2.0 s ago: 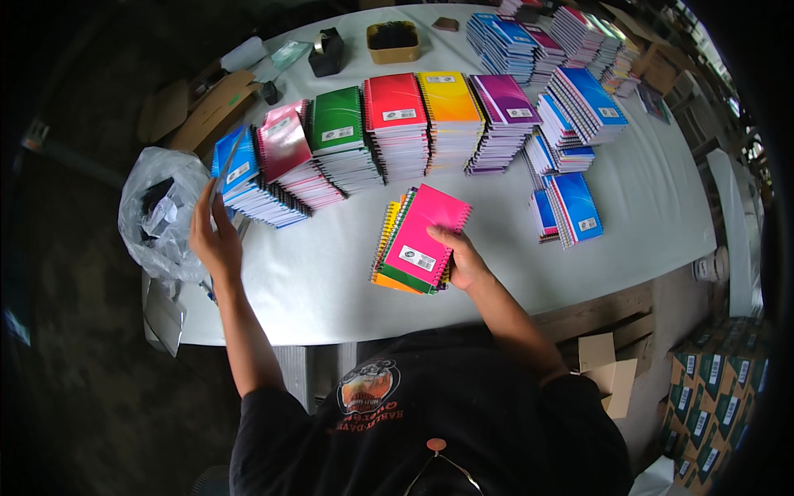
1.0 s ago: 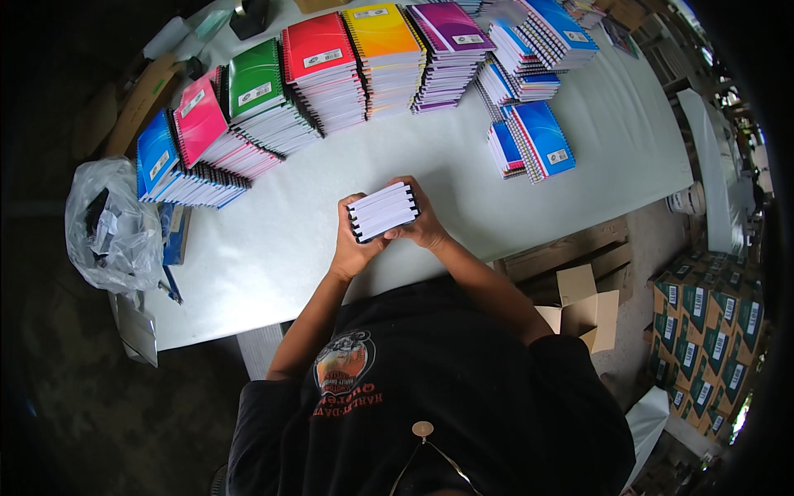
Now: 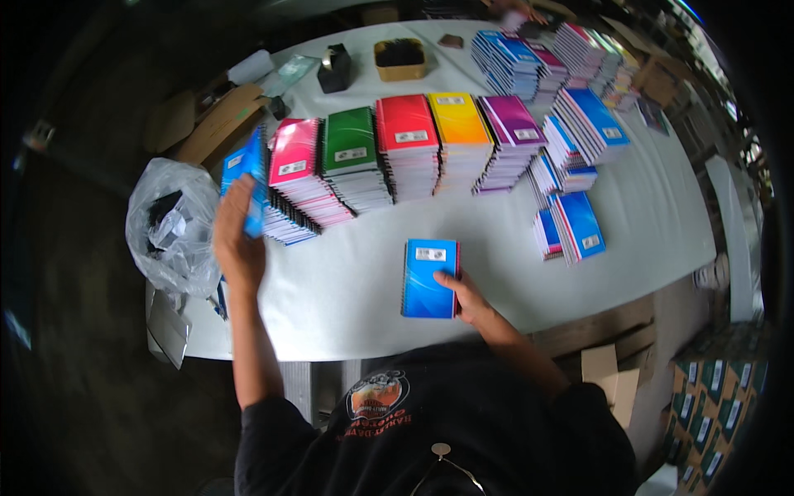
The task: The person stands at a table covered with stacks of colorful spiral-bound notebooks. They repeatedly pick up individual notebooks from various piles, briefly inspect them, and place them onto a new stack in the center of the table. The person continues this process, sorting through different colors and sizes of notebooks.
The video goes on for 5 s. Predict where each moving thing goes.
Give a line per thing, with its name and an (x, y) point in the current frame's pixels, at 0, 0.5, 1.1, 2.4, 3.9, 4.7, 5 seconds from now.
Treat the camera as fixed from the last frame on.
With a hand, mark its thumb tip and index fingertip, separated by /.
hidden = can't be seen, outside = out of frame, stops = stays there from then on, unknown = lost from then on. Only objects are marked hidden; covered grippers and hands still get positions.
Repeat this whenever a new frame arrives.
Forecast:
bundle of spiral notebooks: (431, 278) (412, 285) (573, 234) (587, 219) stops
pink spiral notebook: hidden hidden hidden (281, 142) (421, 267) (439, 191) (504, 212)
purple spiral notebook: (512, 120) (512, 120) (512, 120) (512, 120) (512, 120) (513, 135) (510, 155)
left hand: (268, 213)/(269, 186) (401, 305)/(398, 260) (543, 236)/(533, 184) (294, 150)/(276, 142) (413, 265)/(406, 244) (422, 207)/(404, 191) (492, 227)/(465, 209)
right hand: (437, 274)/(427, 259) (410, 308)/(424, 267) (541, 252)/(557, 236) (510, 327)/(525, 314) (474, 244)/(469, 227) (529, 161)/(522, 163) (519, 188)/(510, 177)

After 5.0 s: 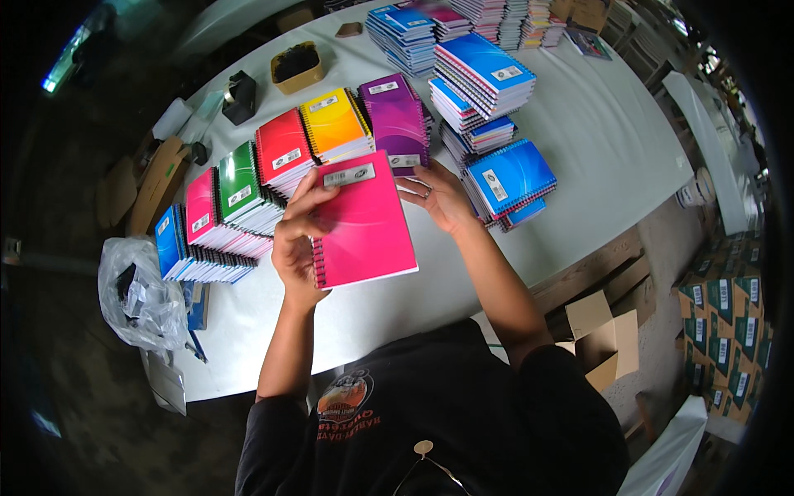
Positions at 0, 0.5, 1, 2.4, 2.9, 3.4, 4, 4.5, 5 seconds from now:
pink spiral notebook: (362, 221) (401, 219) hidden hidden hidden hidden hidden hidden hidden
bundle of spiral notebooks: hidden hidden (390, 251) (356, 250) (341, 260) (346, 284) (366, 266) (407, 230) (394, 232)
yellow spiral notebook: hidden hidden (354, 122) (354, 122) (354, 122) (354, 122) (354, 122) (358, 121) (393, 226)
blue spiral notebook: (169, 241) (169, 241) (169, 241) (169, 241) (166, 243) (335, 262) (370, 276) (407, 233) hidden
left hand: (352, 241)/(316, 233) (336, 195)/(355, 159) (349, 214)/(363, 210) (199, 236)/(196, 233) (187, 263)/(169, 249) (318, 291)/(300, 259) (378, 293)/(367, 265) (338, 143)/(342, 141) (383, 258)/(387, 234)
right hand: (418, 171)/(410, 161) (420, 211)/(396, 208) (421, 209)/(380, 234) (365, 241)/(354, 232) (347, 254)/(341, 242) (348, 291)/(341, 260) (368, 288)/(375, 250) (415, 229)/(412, 213) (400, 231)/(391, 218)

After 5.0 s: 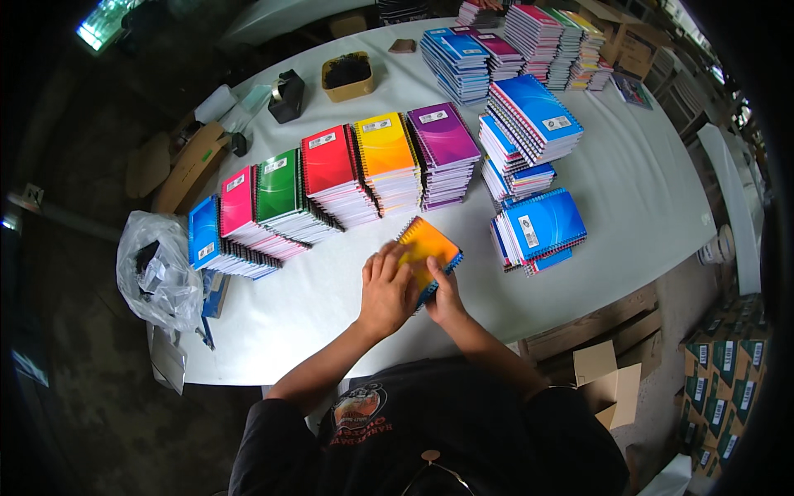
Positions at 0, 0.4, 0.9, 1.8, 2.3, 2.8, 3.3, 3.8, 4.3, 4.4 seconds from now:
bundle of spiral notebooks: (424, 258) (413, 274) (369, 296) (386, 316) (360, 330) (375, 316) (403, 319) (558, 210) stops
yellow spiral notebook: (424, 252) (410, 275) hidden hidden hidden hidden hidden hidden hidden hidden
red spiral notebook: (329, 160) (366, 200) (372, 316) (390, 323) (381, 318) hidden hidden hidden hidden hidden
blue spiral notebook: (205, 231) (205, 231) (205, 231) (205, 231) (343, 344) hidden hidden hidden hidden hidden
left hand: (410, 282)/(418, 259) (343, 230)/(345, 217) (334, 328)/(349, 276) (370, 327)/(351, 294) (309, 315)/(312, 310) (380, 337)/(357, 287) (406, 336)/(411, 317) (567, 213)/(542, 235) (445, 155)/(442, 131) (438, 151)/(435, 136)
right hand: (430, 258)/(423, 243) (436, 252)/(415, 249) (386, 319)/(383, 267) (390, 323)/(395, 286) (372, 306)/(362, 295) (381, 341)/(386, 292) (421, 334)/(432, 293) (587, 212)/(574, 213) (586, 237)/(604, 214) (540, 251)/(539, 223)

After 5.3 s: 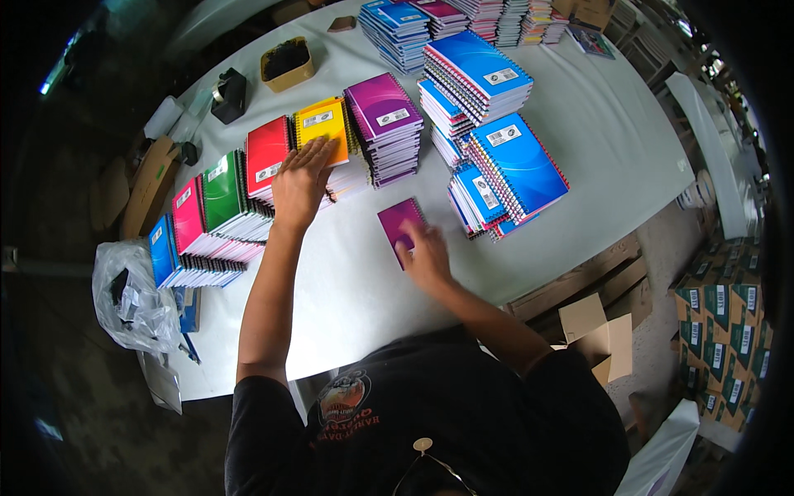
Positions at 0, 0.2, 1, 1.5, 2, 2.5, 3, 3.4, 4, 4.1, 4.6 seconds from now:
purple spiral notebook: (404, 231) (399, 236) (410, 339) (346, 265) hidden hidden hidden hidden hidden hidden hidden
bundle of spiral notebooks: hidden hidden (366, 297) (379, 255) (360, 247) (347, 281) (344, 275) (355, 274) (367, 271) (366, 276) (358, 291)
red spiral notebook: (269, 154) (269, 154) (269, 154) (313, 211) (347, 232) hidden hidden hidden hidden hidden hidden
green spiral notebook: (223, 190) (223, 190) (223, 190) (223, 190) (223, 190) (338, 270) (357, 245) hidden hidden hidden hidden
pink spiral notebook: hidden hidden (190, 212) (190, 212) (190, 212) (190, 212) (314, 262) (338, 266) (366, 272) (366, 276) hidden
blue spiral notebook: hidden hidden hidden hidden (157, 252) (157, 252) (157, 252) (157, 252) (157, 252) (160, 250) (352, 293)
left hand: (328, 163)/(332, 138) (325, 159)/(326, 134) (308, 271)/(320, 244) (292, 242)/(285, 233) (260, 228)/(233, 207) (273, 247)/(261, 226) (316, 303)/(310, 287) (352, 298)/(337, 263) (196, 272)/(168, 252) (172, 279)/(156, 264) (258, 226)/(244, 201)
right hand: (399, 250)/(408, 228) (402, 235)/(419, 208) (388, 270)/(360, 286) (389, 249)/(377, 234) (375, 248)/(364, 230) (367, 262)/(346, 267) (353, 269)/(343, 255) (355, 292)/(360, 250) (365, 266)/(361, 258) (363, 267)/(359, 261) (358, 280)/(348, 277)

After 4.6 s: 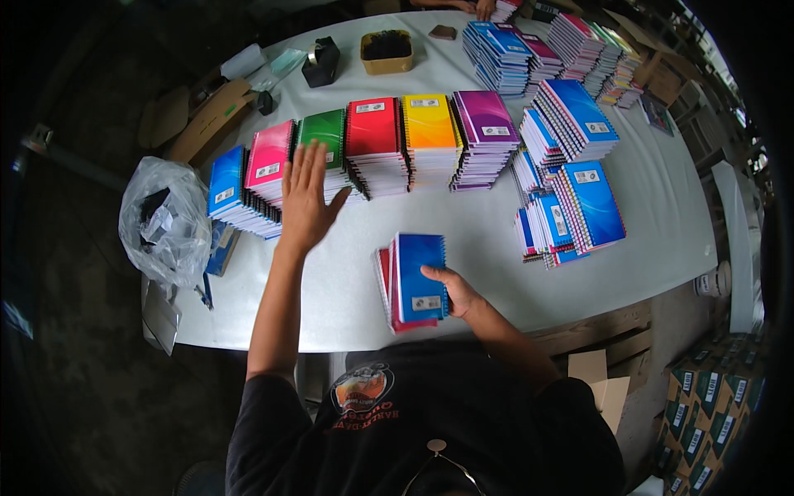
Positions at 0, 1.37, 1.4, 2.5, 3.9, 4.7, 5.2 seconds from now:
bundle of spiral notebooks: (416, 280) (454, 242) (457, 242) (426, 269) (408, 292) (604, 190) (604, 190)
left hand: (339, 188)/(337, 158) (436, 157)/(434, 123) (435, 156)/(434, 124) (429, 295)/(415, 258) (397, 305)/(402, 275) (558, 152)/(525, 116) (482, 184)/(492, 169)
right hand: (422, 269)/(407, 265) (466, 240)/(460, 232) (469, 240)/(462, 232) (430, 280)/(437, 251) (409, 311)/(430, 277) (594, 245)/(578, 260) (527, 196)/(477, 197)

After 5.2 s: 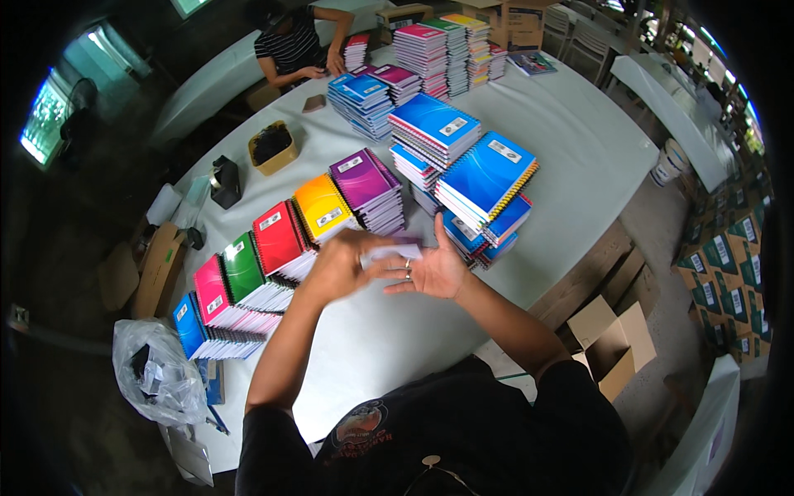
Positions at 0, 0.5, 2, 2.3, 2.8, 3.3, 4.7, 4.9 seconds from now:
bundle of spiral notebooks: (391, 252) (420, 268) (378, 291) (374, 297) (367, 308) (364, 310) (359, 316) (358, 314)
red spiral notebook: (280, 236) (280, 236) (323, 258) (371, 296) (365, 308) (362, 309) (363, 357) (361, 355)
green spiral notebook: (242, 267) (242, 267) (242, 267) (242, 267) (243, 263) (247, 268) (354, 315) (353, 313)
pink spiral notebook: (211, 289) (211, 289) (211, 289) (211, 289) (211, 289) (211, 289) (234, 292) (247, 291)
left hand: (377, 239)/(379, 221) (369, 216)/(373, 204) (328, 296)/(327, 274) (387, 341)/(375, 311) (263, 284)/(250, 269) (227, 299)/(214, 289) (202, 318)/(212, 308) (232, 332)/(229, 314)
right hand: (424, 224)/(383, 248) (431, 242)/(400, 241) (398, 268)/(374, 269) (384, 288)/(374, 279) (377, 298)/(364, 288) (375, 297)/(361, 290) (369, 303)/(358, 298) (369, 302)/(359, 295)

